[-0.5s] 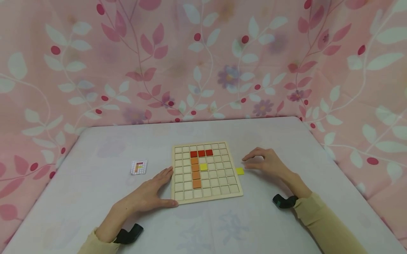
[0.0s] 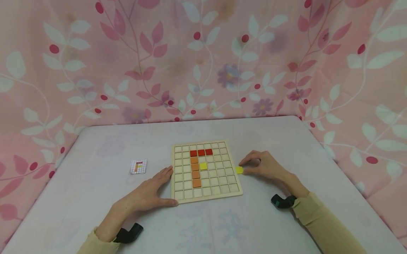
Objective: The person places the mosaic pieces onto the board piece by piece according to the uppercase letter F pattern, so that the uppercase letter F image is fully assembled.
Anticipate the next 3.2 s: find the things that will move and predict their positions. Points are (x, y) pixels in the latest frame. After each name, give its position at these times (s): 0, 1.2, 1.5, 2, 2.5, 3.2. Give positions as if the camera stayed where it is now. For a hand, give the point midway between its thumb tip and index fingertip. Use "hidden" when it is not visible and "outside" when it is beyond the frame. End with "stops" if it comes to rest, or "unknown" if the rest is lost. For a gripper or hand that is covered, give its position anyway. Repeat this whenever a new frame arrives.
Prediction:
yellow square mosaic tile: (240, 170) (239, 169) (240, 167) (229, 164) (216, 163) hidden
right hand: (241, 170) (241, 171) (241, 168) (230, 165) (217, 165) unknown

